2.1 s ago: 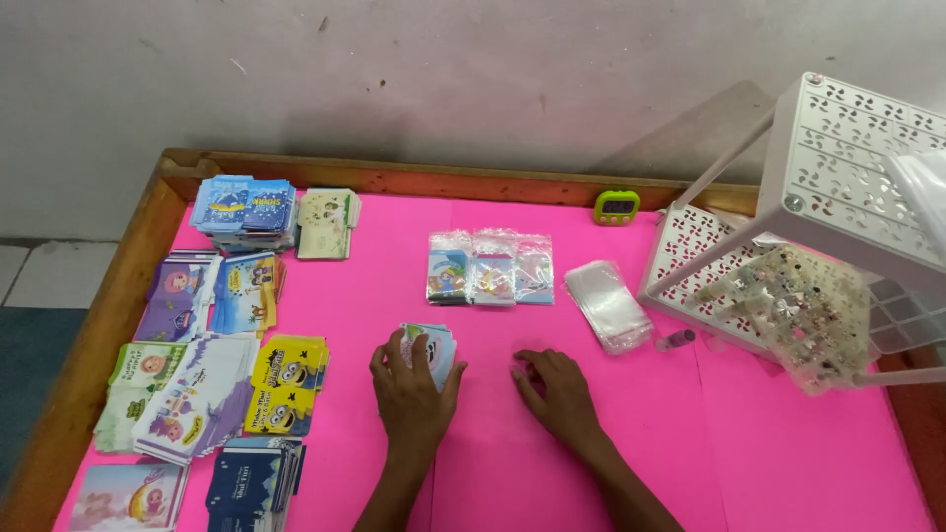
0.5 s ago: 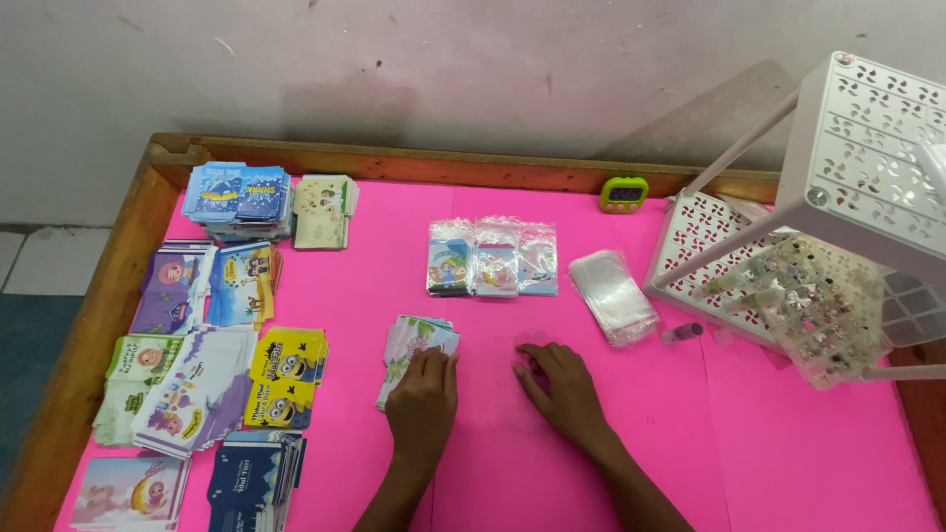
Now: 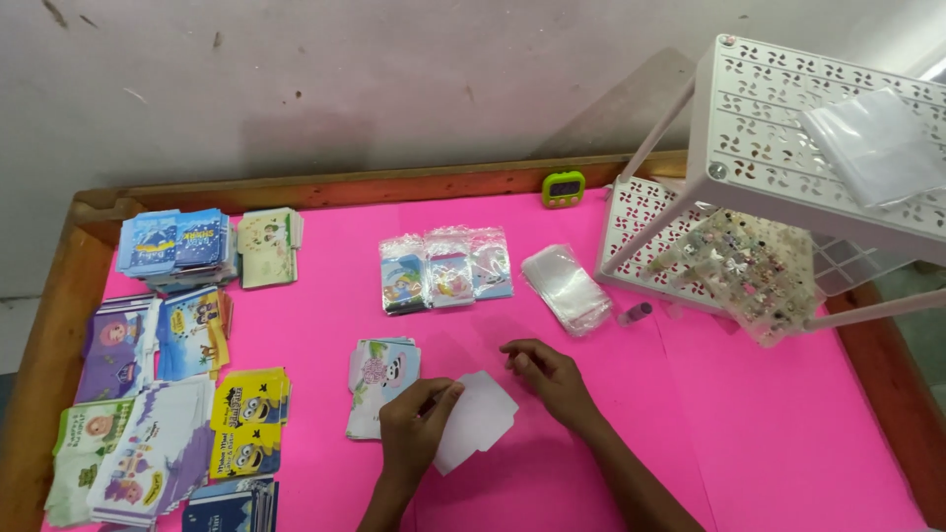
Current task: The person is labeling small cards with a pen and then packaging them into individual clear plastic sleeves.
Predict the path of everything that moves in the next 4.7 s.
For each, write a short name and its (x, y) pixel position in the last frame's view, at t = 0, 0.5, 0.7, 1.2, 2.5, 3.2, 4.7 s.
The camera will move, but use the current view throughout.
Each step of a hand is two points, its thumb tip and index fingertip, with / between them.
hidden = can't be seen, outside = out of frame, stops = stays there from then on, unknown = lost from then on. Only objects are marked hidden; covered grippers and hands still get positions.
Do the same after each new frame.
printed paper envelope card with white back: (473, 420) (492, 376) (491, 374) (487, 374) (472, 363) stops
small purple glue pen: (634, 313) (634, 313) (634, 313) (644, 314) (532, 379) (527, 366) (524, 408)
left hand: (458, 390)/(455, 387) (494, 391)/(484, 360) (496, 397)/(487, 368) (484, 393)/(487, 368) (478, 390)/(479, 373) (478, 391)/(486, 377) (480, 393)/(486, 377)
right hand: (518, 356)/(502, 351) (516, 355)/(527, 336) (607, 312)/(637, 304) (630, 304)/(644, 296) (518, 387)/(529, 375) (514, 371)/(522, 360) (510, 413)/(514, 401)

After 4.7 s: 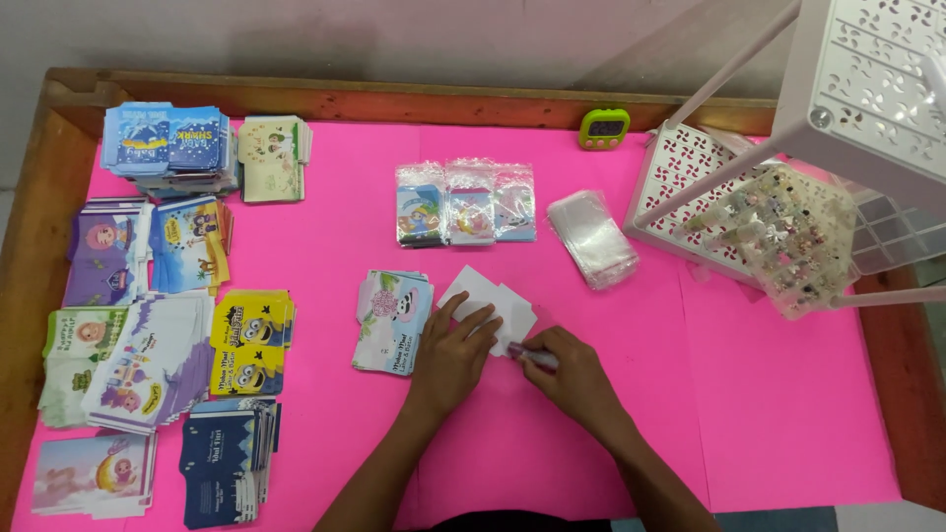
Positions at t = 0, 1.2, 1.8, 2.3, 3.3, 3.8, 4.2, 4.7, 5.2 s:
small purple glue pen: (534, 356) (539, 318) (547, 330) (537, 319) (540, 330) (540, 341) (541, 317) (526, 303) (541, 331)
left hand: (492, 337)/(499, 322) (492, 336)/(500, 321) (490, 336)/(498, 322) (491, 336)/(498, 321) (492, 333)/(488, 305) (493, 334)/(479, 300) stops
right hand: (520, 359)/(525, 348) (523, 321)/(534, 312) (533, 333)/(544, 325) (522, 324)/(533, 315) (526, 332)/(537, 325) (525, 346)/(534, 337) (528, 324)/(535, 312) (517, 308)/(522, 298) (530, 337)/(536, 327)

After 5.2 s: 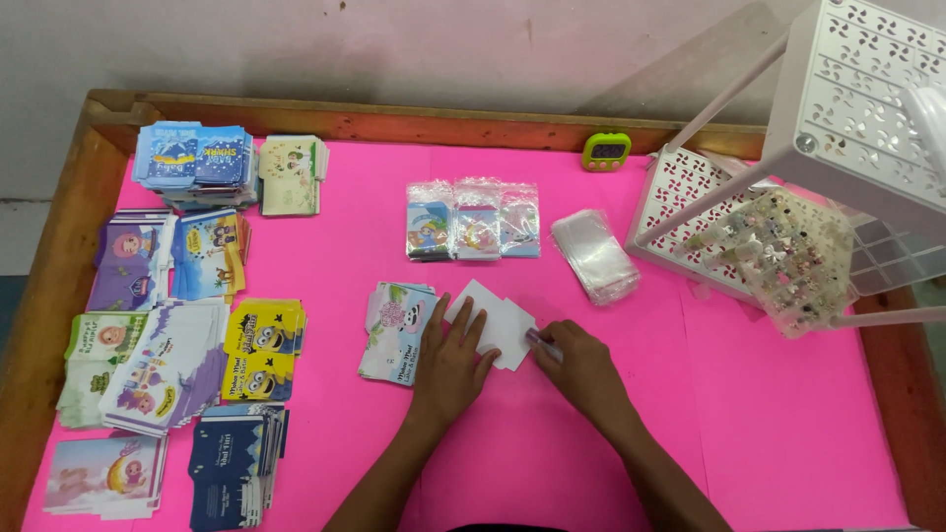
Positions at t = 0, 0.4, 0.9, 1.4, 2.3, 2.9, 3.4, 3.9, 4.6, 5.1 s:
small purple glue pen: (544, 344) (550, 347) (536, 324) (525, 316) (543, 343) (522, 315) (516, 313) (529, 354) (541, 334) (523, 317)
right hand: (533, 350)/(538, 341) (537, 351)/(544, 340) (525, 329)/(528, 319) (515, 321)/(520, 313) (532, 353)/(539, 342) (518, 319)/(524, 312) (505, 315)/(518, 310) (519, 360)/(529, 354) (526, 339)/(539, 333) (514, 323)/(522, 315)

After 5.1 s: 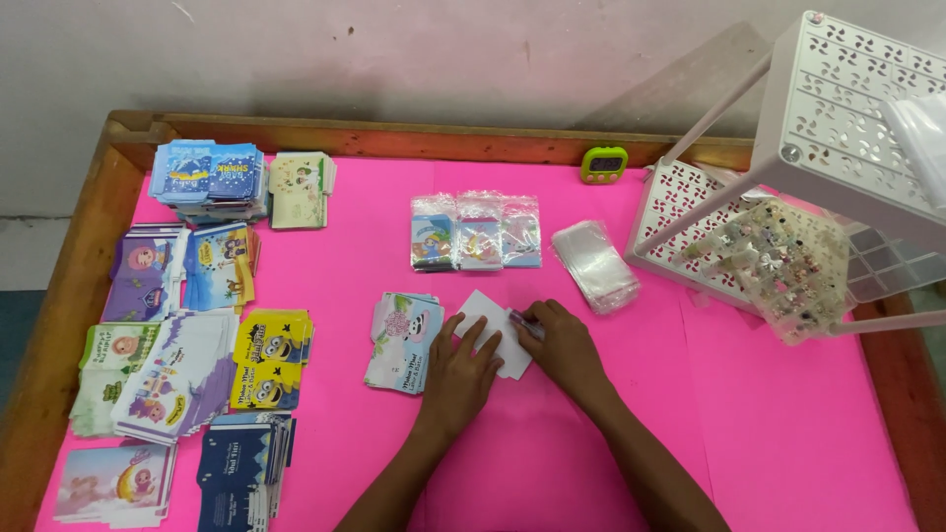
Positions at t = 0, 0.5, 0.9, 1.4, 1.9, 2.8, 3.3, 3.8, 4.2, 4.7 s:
small purple glue pen: (526, 325) (585, 310) (663, 285) stops
left hand: (499, 358)/(498, 336) (529, 387)/(499, 329) (523, 381)/(504, 332) (515, 370)/(510, 338) (507, 361)/(501, 367) (496, 352)/(490, 334) (494, 351)/(496, 337) (495, 356)/(498, 336) (494, 351)/(498, 337) (491, 351)/(499, 344)
right hand: (517, 332)/(525, 324) (578, 320)/(585, 305) (651, 293)/(670, 278) (646, 291)/(681, 284) (650, 291)/(708, 282) (526, 348)/(524, 345) (527, 346)/(525, 330) (522, 360)/(524, 332) (524, 357)/(524, 341) (524, 353)/(524, 339)

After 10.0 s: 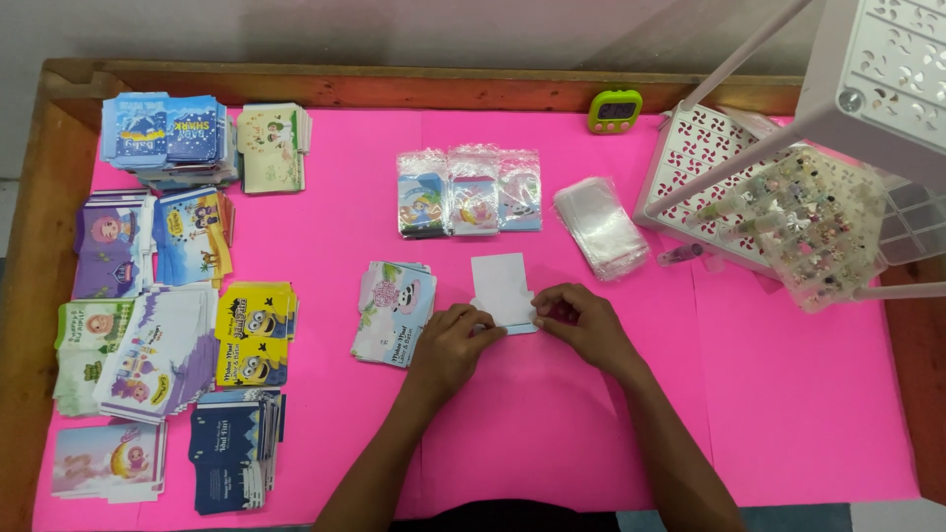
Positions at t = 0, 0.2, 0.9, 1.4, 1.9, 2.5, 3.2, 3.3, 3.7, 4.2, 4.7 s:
left hand: (491, 330)/(500, 332) (490, 329)/(501, 332) (486, 330)/(489, 340) (478, 329)/(480, 340) stops
right hand: (535, 325)/(535, 305) (529, 328)/(531, 307) (527, 333)/(531, 308) (525, 332)/(530, 309) (522, 313)/(524, 303) (491, 341)/(501, 366) (505, 338)/(514, 360) (509, 339)/(520, 361) (537, 337)/(544, 358) (492, 337)/(501, 359) (512, 339)/(525, 356)

